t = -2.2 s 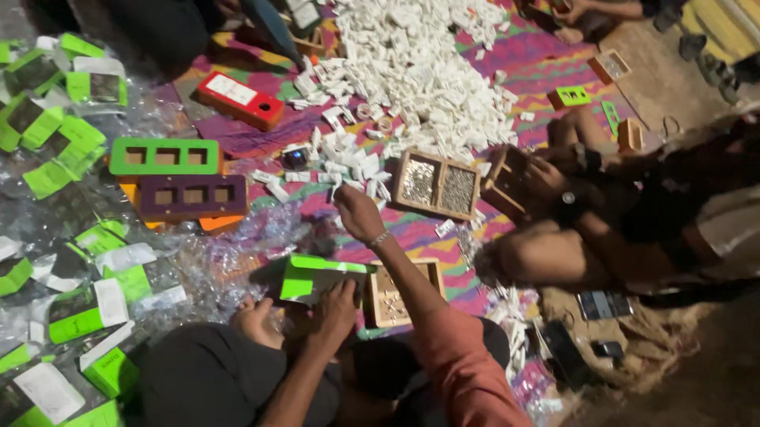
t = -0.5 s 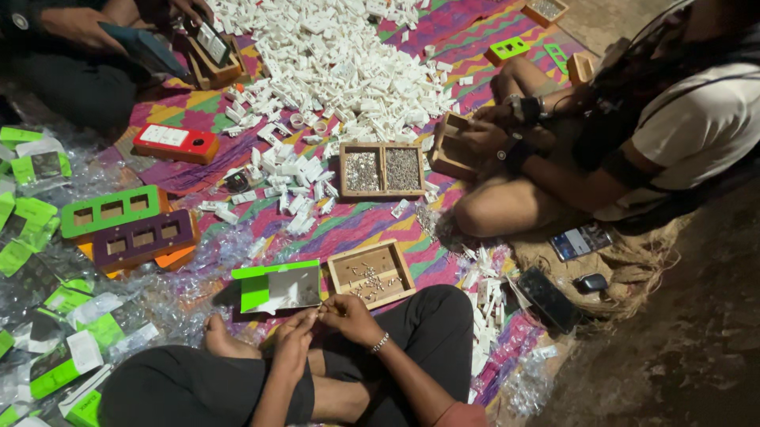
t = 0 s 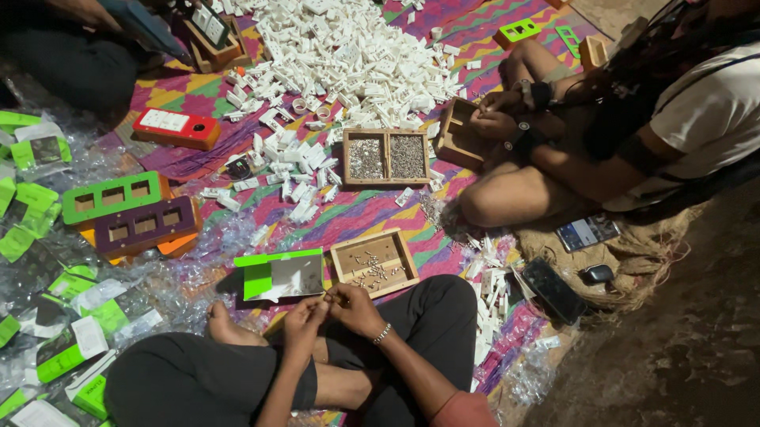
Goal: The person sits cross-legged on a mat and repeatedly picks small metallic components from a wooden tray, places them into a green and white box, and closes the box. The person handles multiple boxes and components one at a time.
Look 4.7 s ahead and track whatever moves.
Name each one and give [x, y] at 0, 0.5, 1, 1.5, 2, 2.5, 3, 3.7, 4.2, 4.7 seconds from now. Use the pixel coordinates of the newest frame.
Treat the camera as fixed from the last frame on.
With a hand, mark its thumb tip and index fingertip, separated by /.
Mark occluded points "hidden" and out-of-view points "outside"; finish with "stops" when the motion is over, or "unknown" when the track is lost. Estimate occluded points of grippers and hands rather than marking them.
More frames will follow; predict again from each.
small white plastic part: [323, 301] [320, 309] [319, 307] [317, 305] [310, 303] [312, 310] [314, 318] hidden hidden hidden
small yellow screwdriver: [332, 299] [329, 302] [325, 299] [336, 286] [322, 303] [322, 308] [323, 316] hidden hidden [304, 332]
left hand: [326, 299]/[328, 295] [332, 303]/[329, 298] [325, 301]/[328, 301] [323, 298]/[329, 296] [307, 291]/[315, 295] [317, 331]/[319, 327] [316, 315]/[318, 318] [359, 296]/[354, 288] [372, 273]/[378, 268] [286, 324]/[269, 326]
right hand: [326, 305]/[329, 301] [326, 311]/[329, 306] [322, 309]/[326, 303] [335, 292]/[335, 283] [322, 306]/[333, 309] [318, 311]/[327, 312] [317, 321]/[319, 319] [309, 357]/[305, 339] [314, 335]/[311, 315] [308, 344]/[305, 332]

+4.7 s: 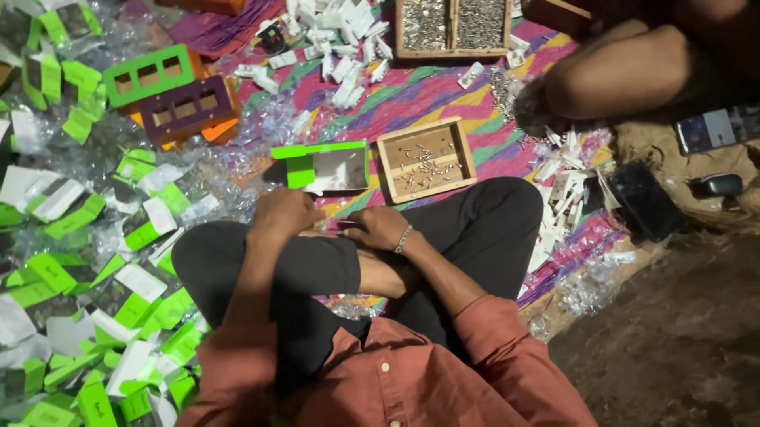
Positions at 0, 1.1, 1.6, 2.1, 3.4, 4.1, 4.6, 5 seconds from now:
small yellow screwdriver: [344, 223] [362, 192] [355, 199] [362, 193] [354, 201] [352, 201] hidden hidden
left hand: [325, 215]/[309, 216] [350, 191]/[350, 189] [349, 195]/[351, 198] [354, 201]/[351, 188] [339, 191]/[342, 187] [356, 212]/[360, 207] [351, 226]/[346, 232] [360, 267]/[361, 266]
right hand: [348, 235]/[346, 223] [355, 207]/[363, 195] [353, 202]/[356, 202] [352, 201]/[359, 202] [355, 206]/[353, 202] [350, 207]/[355, 210] [353, 214]/[356, 216] [350, 222]/[351, 214]

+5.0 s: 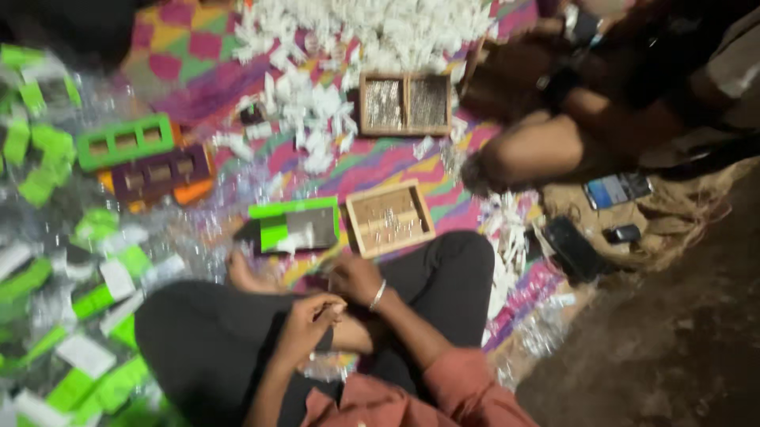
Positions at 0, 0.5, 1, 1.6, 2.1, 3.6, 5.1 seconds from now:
small yellow screwdriver: hidden hidden [320, 278] [325, 269] hidden [330, 239] hidden
left hand: [342, 308]/[343, 308] [387, 219]/[399, 198] [329, 259]/[317, 253] [327, 211]/[324, 207] [324, 251]/[321, 239] [317, 239]/[323, 243] [327, 251]/[331, 251]
right hand: [330, 268]/[330, 261] [322, 276]/[323, 257] [325, 283]/[332, 282] [325, 276]/[327, 271] [324, 261]/[333, 258] [335, 245]/[334, 236] [322, 256]/[324, 258]

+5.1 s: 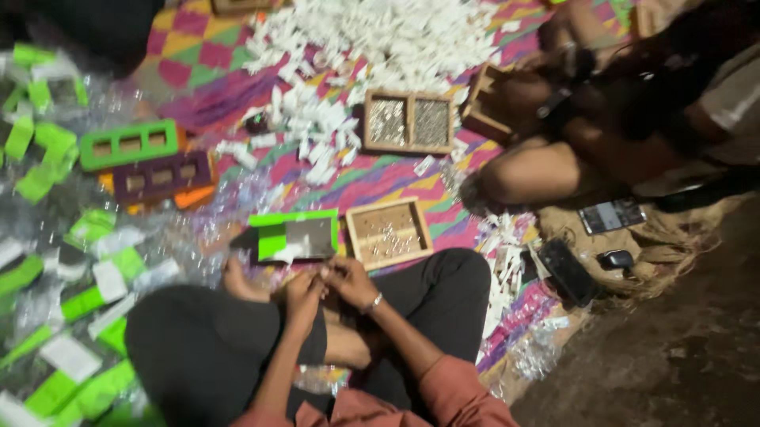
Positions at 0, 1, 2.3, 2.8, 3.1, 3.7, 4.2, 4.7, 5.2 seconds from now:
small white plastic part: [321, 276] hidden hidden hidden [320, 266] [327, 258] [328, 262] stops
small yellow screwdriver: hidden hidden [311, 288] [316, 284] [321, 274] [331, 253] stops
left hand: [325, 266]/[329, 267] [385, 263]/[386, 245] [311, 237]/[316, 229] [320, 234]/[326, 214] [319, 236]/[320, 240] [321, 260]/[320, 259] [329, 263]/[330, 257] [326, 260]/[326, 252] [316, 260]/[320, 259]
right hand: [320, 271]/[321, 274] [312, 298]/[316, 287] [312, 294]/[311, 284] [319, 290]/[319, 282] [324, 271]/[328, 265] [325, 256]/[325, 249] [328, 255]/[333, 262] [329, 259]/[325, 258] [328, 264]/[327, 258]

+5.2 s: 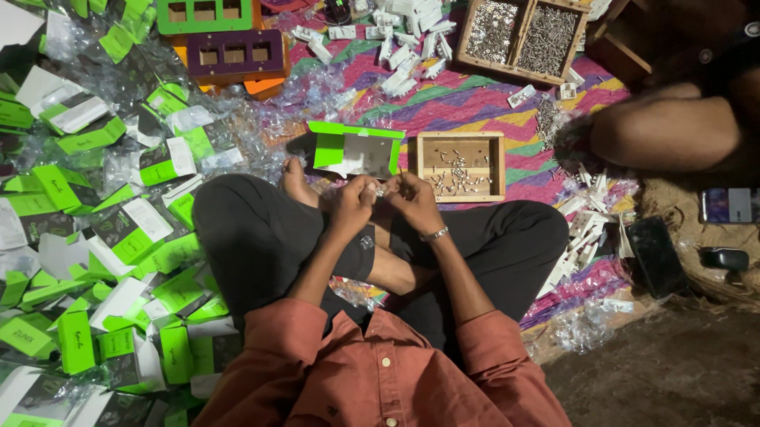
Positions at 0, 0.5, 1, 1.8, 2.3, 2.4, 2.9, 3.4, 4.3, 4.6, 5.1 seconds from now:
small white plastic part: [381, 190] [382, 188] [383, 189] [386, 193] [385, 205] [384, 203] [375, 195] [374, 203] hidden hidden hidden
small yellow screwdriver: [395, 180] [397, 177] [391, 179] [396, 186] [408, 185] [408, 182] [384, 195] [387, 194] hidden hidden hidden
left hand: [374, 184]/[378, 184] [394, 188]/[391, 180] [388, 187]/[387, 189] [390, 193]/[389, 197] [392, 203]/[394, 196] [391, 200]/[393, 191] [376, 181]/[379, 180] [379, 202]/[382, 197] [410, 210]/[413, 202] [464, 176]/[478, 150] [467, 166]/[481, 146]
right hand: [386, 191]/[387, 185] [385, 187]/[387, 186] [384, 191]/[387, 187] [383, 195]/[384, 188] [397, 185]/[398, 178] [399, 183]/[400, 172] [382, 198]/[384, 200] [389, 195]/[388, 190] [369, 228]/[372, 215] [365, 223]/[368, 209] [369, 220]/[372, 203]

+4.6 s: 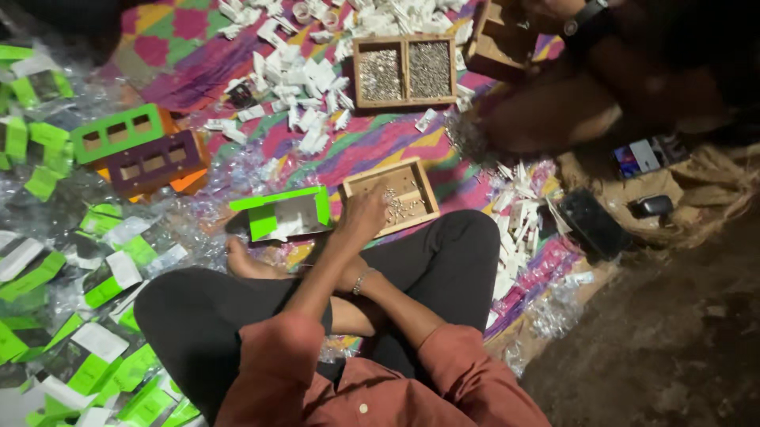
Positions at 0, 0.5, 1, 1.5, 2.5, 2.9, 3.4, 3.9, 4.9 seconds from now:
small yellow screwdriver: hidden hidden hidden hidden hidden [305, 264] [306, 255] [314, 237] [316, 246]
left hand: [382, 203]/[385, 176] [382, 193]/[389, 172] [385, 178]/[378, 181] [382, 174]/[380, 175] [315, 273]/[309, 261] [305, 207]/[307, 201] [308, 210]/[306, 205] [303, 233]/[307, 241] [312, 247]/[313, 240]
right hand: [305, 274]/[306, 260] [307, 270]/[308, 253] [308, 274]/[312, 262] [308, 274]/[315, 265] [315, 277]/[316, 268] [307, 274]/[305, 267] [308, 264]/[312, 257] [310, 243]/[309, 240] [310, 252]/[313, 245]

